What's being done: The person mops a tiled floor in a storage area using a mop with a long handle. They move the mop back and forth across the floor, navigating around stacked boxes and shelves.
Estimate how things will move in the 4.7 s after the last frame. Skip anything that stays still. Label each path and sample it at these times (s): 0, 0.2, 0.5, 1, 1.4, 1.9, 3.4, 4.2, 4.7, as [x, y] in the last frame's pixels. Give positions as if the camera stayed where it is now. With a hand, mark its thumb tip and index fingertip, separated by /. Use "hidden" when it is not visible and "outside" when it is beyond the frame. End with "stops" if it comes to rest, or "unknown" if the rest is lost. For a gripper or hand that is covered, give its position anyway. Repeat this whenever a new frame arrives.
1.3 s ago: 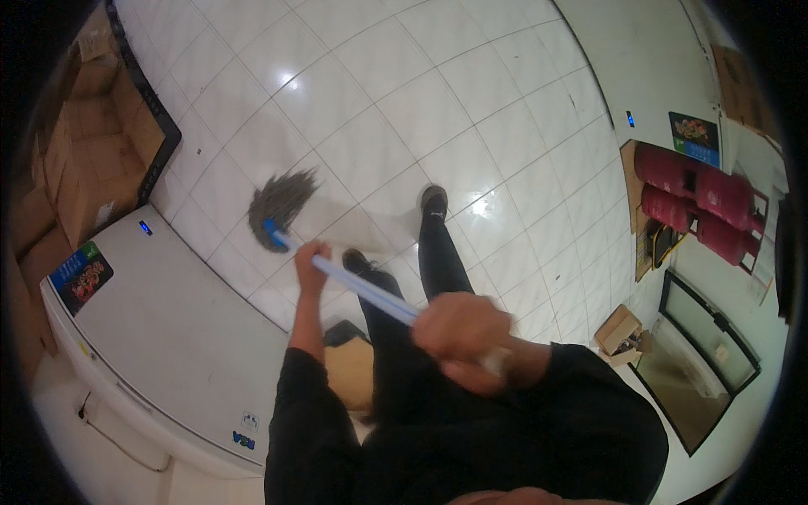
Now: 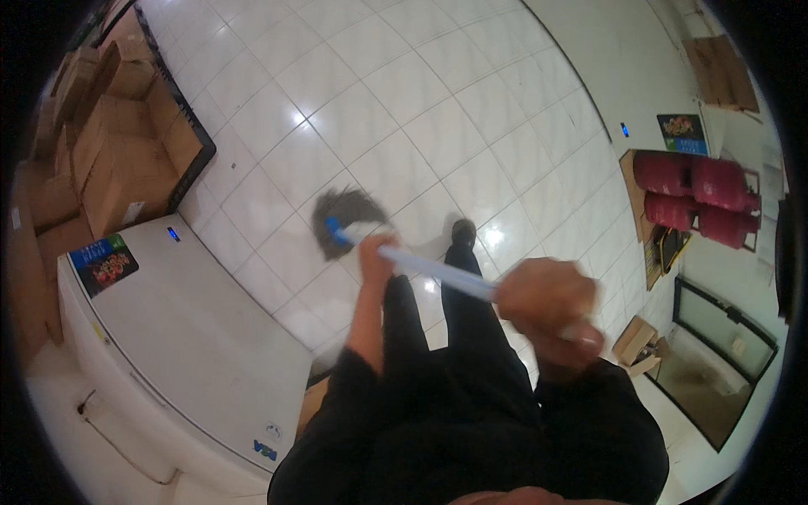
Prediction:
string mop with long light-blue handle: [404, 258] [341, 314] [388, 290] [570, 221] [431, 283] [481, 268] [598, 193] [610, 224] [589, 289]
left hand: [396, 242]/[392, 247] [330, 292]/[324, 301] [375, 270]/[364, 281] [556, 205]/[545, 208] [425, 278]/[420, 277] [452, 260]/[439, 267] [574, 224]/[576, 218] [583, 261]/[583, 255] [573, 342]/[575, 343]
right hand: [580, 336]/[542, 335] [412, 345]/[414, 347] [509, 306]/[500, 314] [668, 328]/[651, 326] [597, 287]/[580, 297] [619, 291]/[604, 302] [582, 266]/[576, 259] [604, 311]/[597, 302] [581, 394]/[573, 386]

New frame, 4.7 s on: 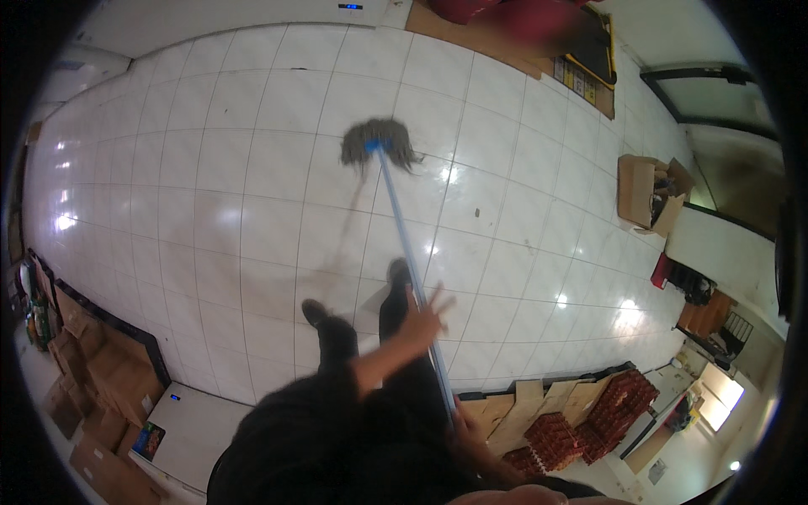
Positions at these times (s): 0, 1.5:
string mop with long light-blue handle: [405, 246] [428, 90]
left hand: [430, 329]/[439, 325] [452, 161]/[453, 161]
right hand: [454, 411]/[450, 396] [474, 231]/[478, 210]

